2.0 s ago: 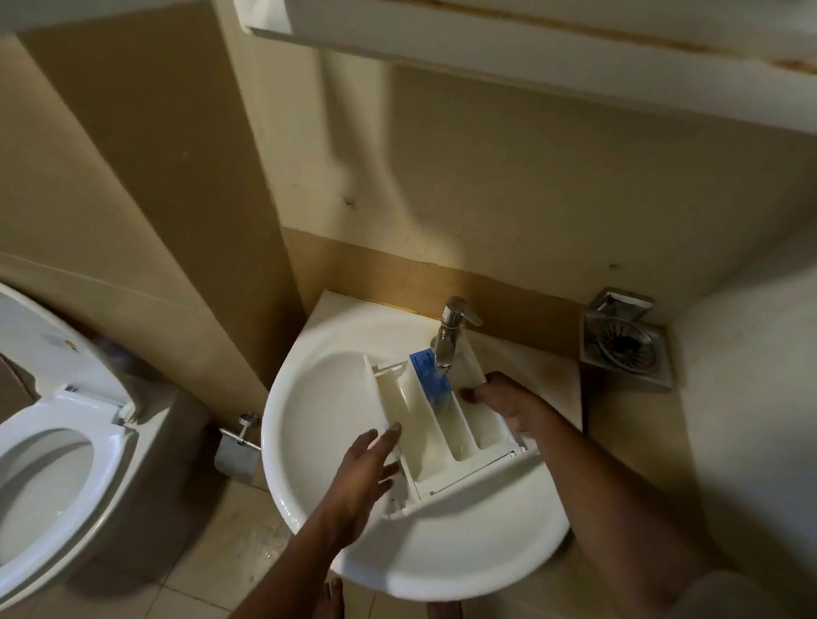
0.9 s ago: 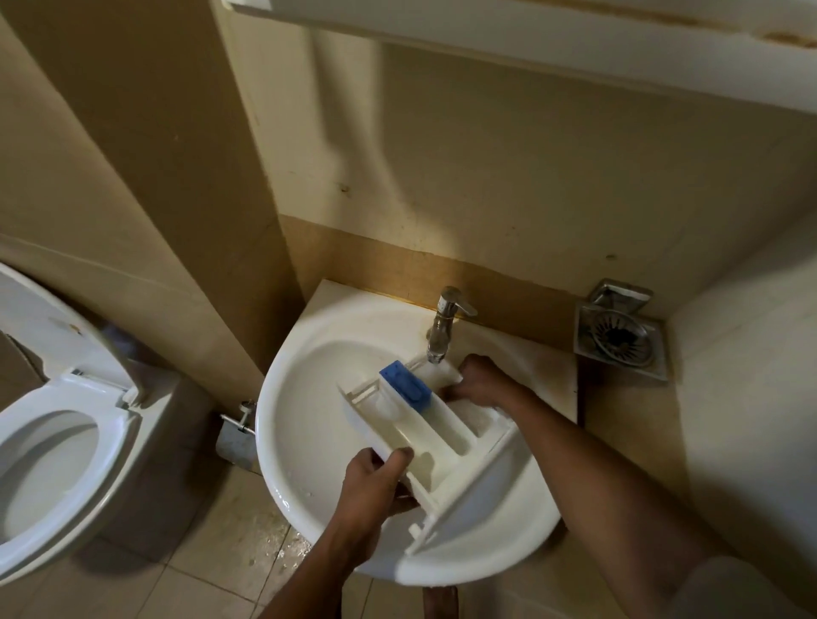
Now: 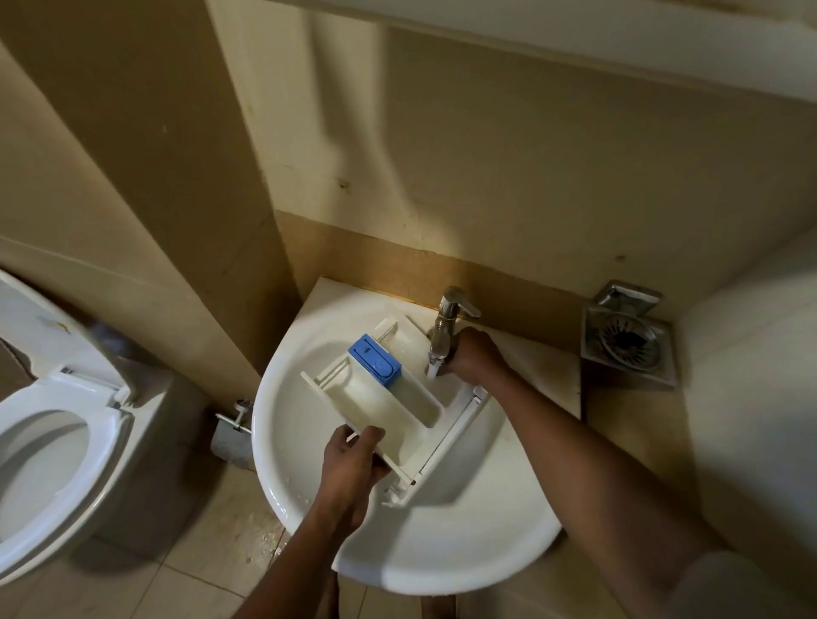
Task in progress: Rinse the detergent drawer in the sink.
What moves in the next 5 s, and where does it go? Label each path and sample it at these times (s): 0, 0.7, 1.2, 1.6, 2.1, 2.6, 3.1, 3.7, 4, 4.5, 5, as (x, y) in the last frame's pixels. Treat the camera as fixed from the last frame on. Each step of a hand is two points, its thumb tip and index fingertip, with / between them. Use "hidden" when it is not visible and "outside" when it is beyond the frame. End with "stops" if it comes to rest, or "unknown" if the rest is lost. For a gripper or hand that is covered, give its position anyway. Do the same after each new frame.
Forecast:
white detergent drawer with blue insert: (396, 403) (440, 432) (394, 414) (369, 402) (386, 411) (418, 468) (438, 466) (395, 443) (390, 428) (424, 436) (433, 462)
left hand: (377, 435)/(373, 425) (408, 457)/(409, 447) (370, 448)/(374, 440) (379, 457)/(333, 424) (403, 506)/(367, 454) (343, 401)/(402, 431) (391, 449)/(424, 459) (345, 435)/(379, 433) (339, 446)/(382, 441) (400, 512)/(443, 481) (393, 450)/(405, 460)
right hand: (432, 376)/(445, 357) (474, 394)/(493, 396) (457, 395)/(466, 401) (407, 427)/(400, 402) (411, 418)/(398, 428) (422, 439)/(403, 432) (485, 424)/(492, 440) (438, 420)/(429, 433) (443, 384)/(425, 405) (425, 400)/(460, 384) (405, 429)/(435, 388)

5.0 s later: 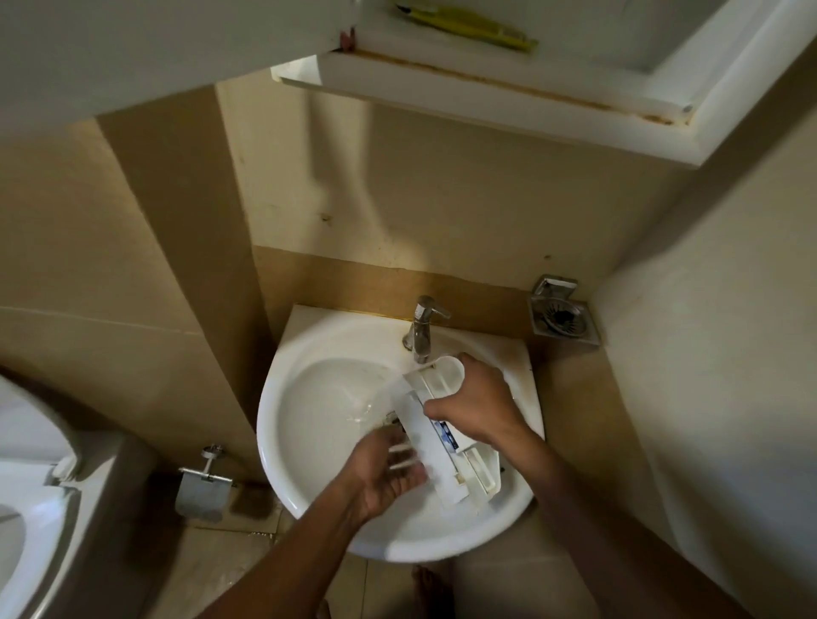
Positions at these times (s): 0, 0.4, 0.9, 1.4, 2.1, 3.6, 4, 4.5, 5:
white detergent drawer with blue insert: (444, 434) (425, 425) (451, 420) (453, 426) (399, 426) (393, 437) (410, 438) (447, 441) (433, 421)
left hand: (404, 437)/(415, 444) (396, 388)/(414, 402) (424, 413)/(434, 427) (427, 398)/(427, 402) (365, 410)/(375, 415) (364, 427)/(382, 431) (391, 430)/(411, 445) (431, 453)/(437, 466) (405, 392)/(417, 395)
right hand: (424, 407)/(439, 372) (421, 450)/(417, 392) (438, 468)/(411, 429) (490, 434)/(480, 461) (433, 420)/(431, 447) (448, 418)/(442, 443) (450, 397)/(439, 405) (444, 411)/(452, 403) (425, 449)/(428, 410)

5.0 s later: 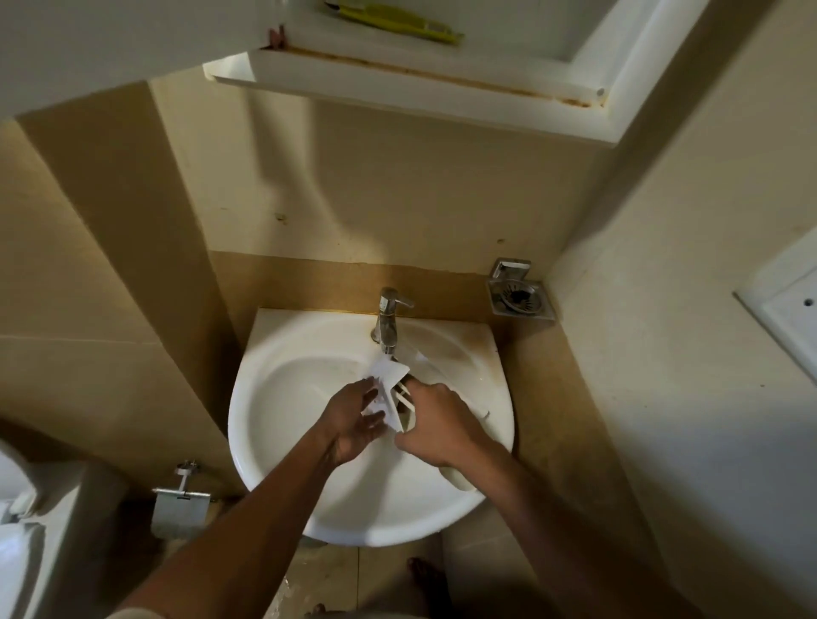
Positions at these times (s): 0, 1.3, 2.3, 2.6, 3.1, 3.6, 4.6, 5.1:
white detergent drawer with blue insert: (402, 406) (400, 422) (405, 402) (418, 412) (388, 400) (392, 397) (395, 411) (410, 391)
left hand: (374, 382)/(386, 384) (361, 419)/(367, 420) (398, 453)/(406, 470) (371, 410)/(379, 412) (351, 404)/(342, 420) (322, 389)/(331, 406) (345, 429)/(355, 425) (385, 430)/(389, 414)
right hand: (395, 432)/(396, 395) (399, 451)/(439, 359) (383, 368)/(402, 302) (395, 398)/(378, 333) (442, 412)/(391, 368) (442, 422)/(435, 367) (433, 414)/(444, 383) (454, 383)/(460, 359)

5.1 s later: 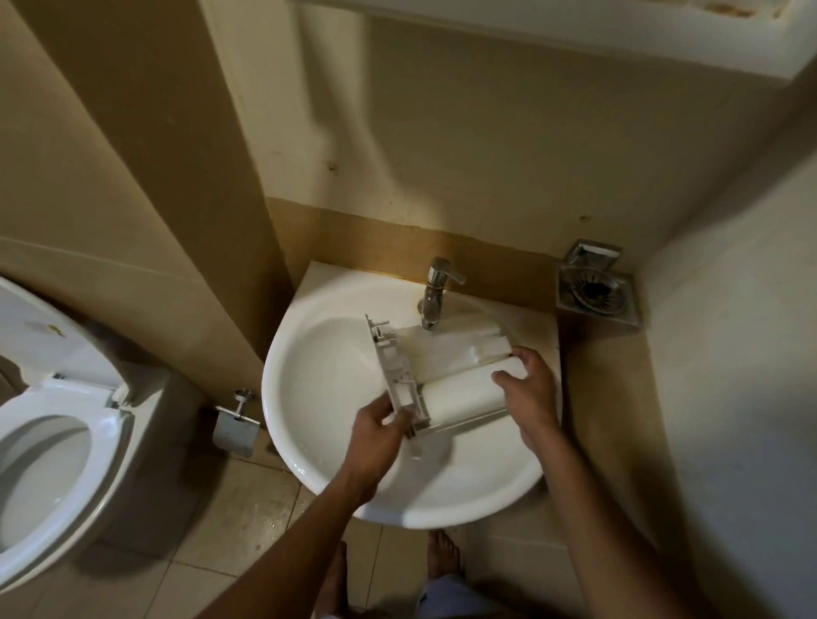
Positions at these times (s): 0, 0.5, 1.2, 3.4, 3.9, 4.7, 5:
white detergent drawer with blue insert: (444, 375) (401, 372) (433, 384) (415, 390) (444, 388) (457, 383) (401, 376)
left hand: (407, 411)/(415, 395) (355, 430)/(365, 396) (385, 439)/(396, 396) (374, 291)/(382, 332) (382, 303)/(404, 361) (392, 348)/(411, 360) (344, 337)/(358, 351)
right hand: (497, 376)/(510, 350) (443, 359)/(459, 360) (465, 363)/(461, 354) (470, 385)/(475, 399) (494, 365)/(499, 385) (495, 347)/(497, 353) (450, 345)/(449, 357)

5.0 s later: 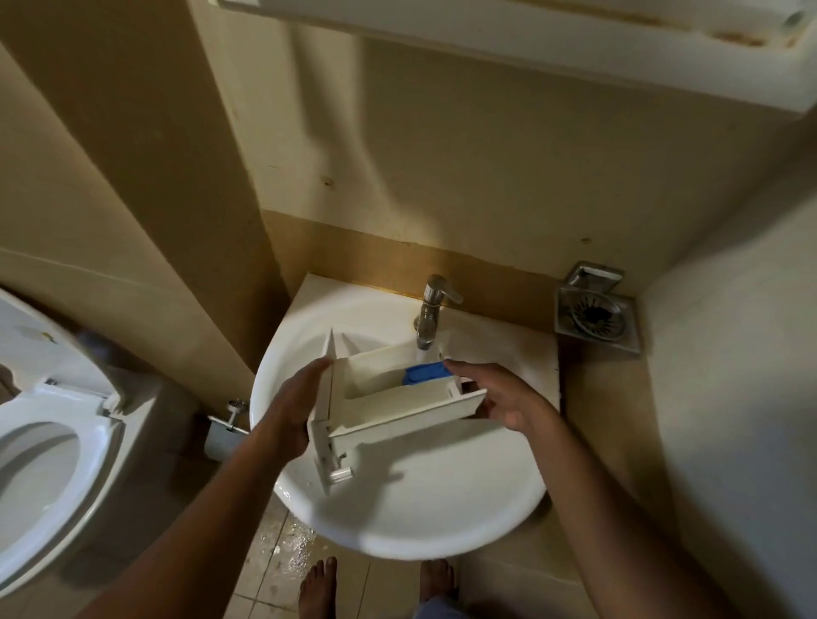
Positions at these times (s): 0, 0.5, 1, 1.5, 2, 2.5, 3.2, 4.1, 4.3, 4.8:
white detergent drawer with blue insert: (392, 398) (402, 397) (446, 410) (455, 411) (457, 406) (428, 389) (384, 403) (373, 413) stops
left hand: (333, 357)/(349, 371) (330, 351)/(358, 357) (396, 340)/(394, 365) (400, 356)/(415, 357) (389, 371)/(399, 376) (366, 363)/(382, 351) (308, 385)/(321, 374) (331, 452)/(337, 426) (336, 453)/(343, 425) (337, 464)/(349, 447)
right hand: (444, 367)/(443, 379) (466, 357)/(460, 421) (505, 375)/(489, 424) (519, 368)/(507, 421) (506, 355)/(504, 397) (474, 362)/(489, 391) (440, 356)/(445, 397) (417, 370)/(413, 360) (411, 364)/(413, 363) (407, 370)/(407, 369)

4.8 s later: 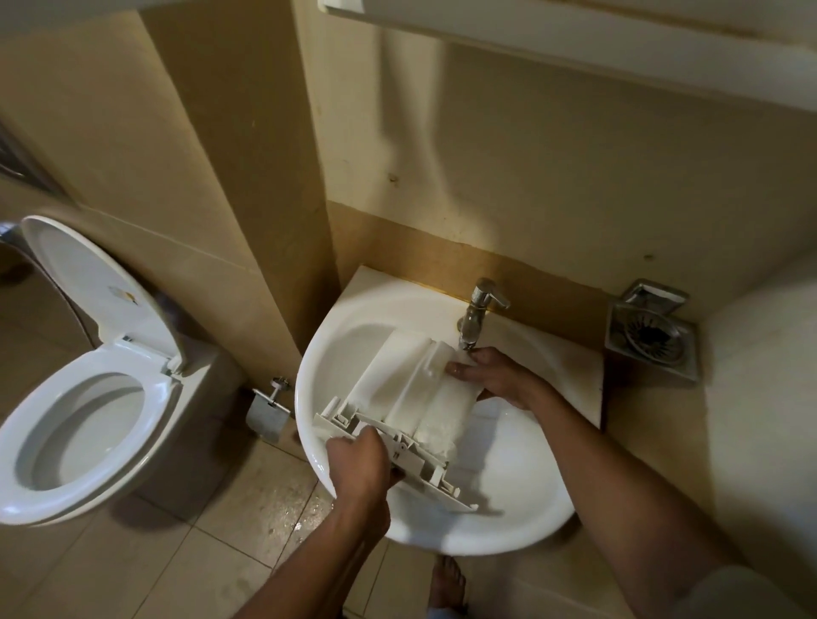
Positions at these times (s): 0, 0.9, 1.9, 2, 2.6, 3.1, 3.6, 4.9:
white detergent drawer with blue insert: (408, 408) (430, 400) (470, 435) (475, 434) (471, 426) (441, 406) (458, 430) (451, 436)
left hand: (372, 445)/(385, 431) (376, 383)/(429, 395) (447, 381)/(459, 398) (443, 364)/(468, 393) (427, 402)/(443, 411) (408, 458)/(432, 452) (428, 422)/(440, 453) (421, 395)/(426, 405)
right hand: (447, 367)/(446, 367) (452, 468)/(447, 442) (507, 474)/(520, 445) (526, 480)/(526, 447) (539, 445)/(527, 442) (457, 358)/(477, 379) (443, 383)/(441, 359) (494, 438)/(467, 461)

